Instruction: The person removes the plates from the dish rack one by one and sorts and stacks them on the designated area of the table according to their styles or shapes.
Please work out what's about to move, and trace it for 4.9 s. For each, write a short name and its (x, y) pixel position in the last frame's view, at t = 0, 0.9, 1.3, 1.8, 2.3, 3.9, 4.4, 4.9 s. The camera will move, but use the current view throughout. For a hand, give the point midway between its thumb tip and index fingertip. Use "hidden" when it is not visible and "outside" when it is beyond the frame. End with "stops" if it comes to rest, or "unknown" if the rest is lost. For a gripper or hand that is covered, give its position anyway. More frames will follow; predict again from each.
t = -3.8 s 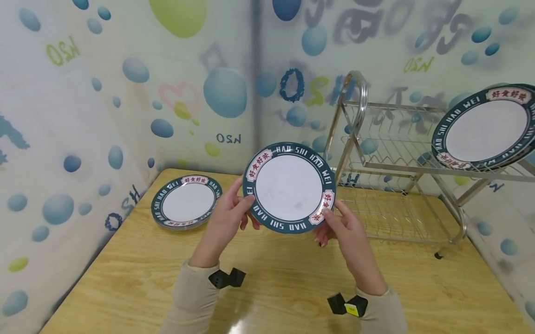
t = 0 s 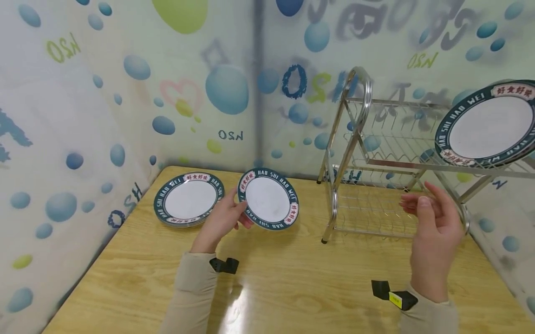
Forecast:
small white plate with teal lettered rim: (268, 199) (263, 201) (261, 202) (260, 203) (259, 206) (264, 213) stops
white plate with teal lettered rim: (490, 127) (490, 127) (490, 127) (490, 127) (490, 127) hidden hidden (499, 110)
left hand: (241, 194) (238, 197) (236, 199) (235, 201) (232, 201) (235, 216) (234, 217) (232, 219)
right hand: (417, 191) (481, 174) (517, 161) outside (534, 141) unknown

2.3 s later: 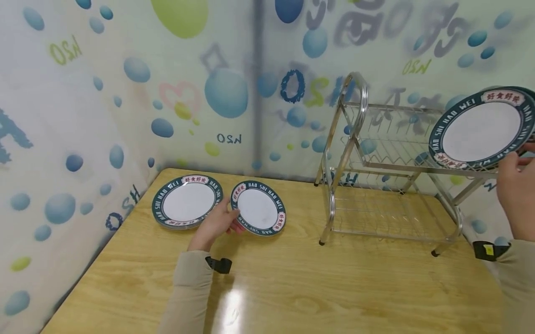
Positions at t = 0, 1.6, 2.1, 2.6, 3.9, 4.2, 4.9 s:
white plate with teal lettered rim: (481, 131) hidden hidden (489, 115) hidden hidden (460, 127)
left hand: (231, 203) (234, 218) (232, 219) (230, 221) (231, 228) (229, 226) (229, 196)

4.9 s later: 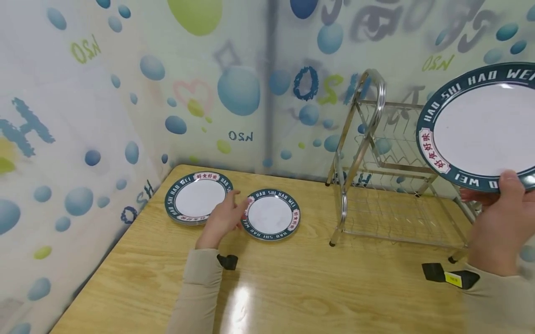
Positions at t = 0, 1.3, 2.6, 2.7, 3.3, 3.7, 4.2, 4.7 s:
white plate with teal lettered rim: (487, 128) (460, 157) (441, 163) (436, 163) (422, 166) (404, 169) (374, 177) (354, 185)
left hand: (240, 194) (234, 181) (251, 185) (251, 184) (260, 188) (272, 195) (280, 199) (282, 200)
right hand: (504, 170) (463, 196) (447, 201) (444, 201) (433, 201) (420, 202) (397, 205) (380, 208)

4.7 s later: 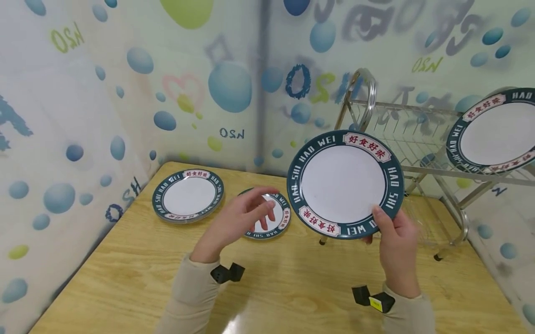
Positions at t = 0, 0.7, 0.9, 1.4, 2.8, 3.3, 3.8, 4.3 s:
white plate with teal lettered rim: (344, 184) (324, 193) (321, 192) (317, 192) (308, 186) (302, 185) (292, 183) (281, 181)
left hand: (272, 198) (271, 197) (273, 198) (273, 199) (268, 193) (262, 191) (255, 188) (246, 186)
right hand: (369, 207) (350, 210) (347, 210) (342, 209) (347, 198) (339, 200) (345, 197) (350, 198)

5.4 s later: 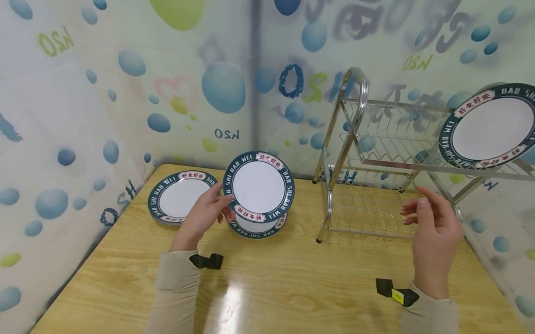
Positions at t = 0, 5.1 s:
white plate with teal lettered rim: (258, 186) (259, 213)
left hand: (229, 189) (223, 202)

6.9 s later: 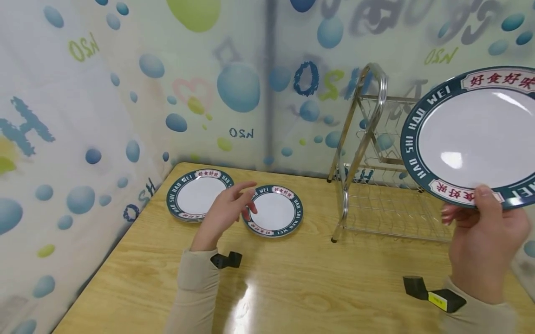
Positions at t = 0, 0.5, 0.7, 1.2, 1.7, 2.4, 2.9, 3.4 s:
white plate with teal lettered rim: (477, 139) (449, 149) (449, 149) (432, 152) (404, 157) (370, 164) (345, 172) (326, 184)
left hand: (251, 186) (251, 187) (252, 187) (256, 188) (261, 189) (272, 193) (278, 193) (275, 198)
right hand: (477, 184) (451, 189) (453, 190) (440, 188) (416, 191) (387, 197) (366, 203) (350, 207)

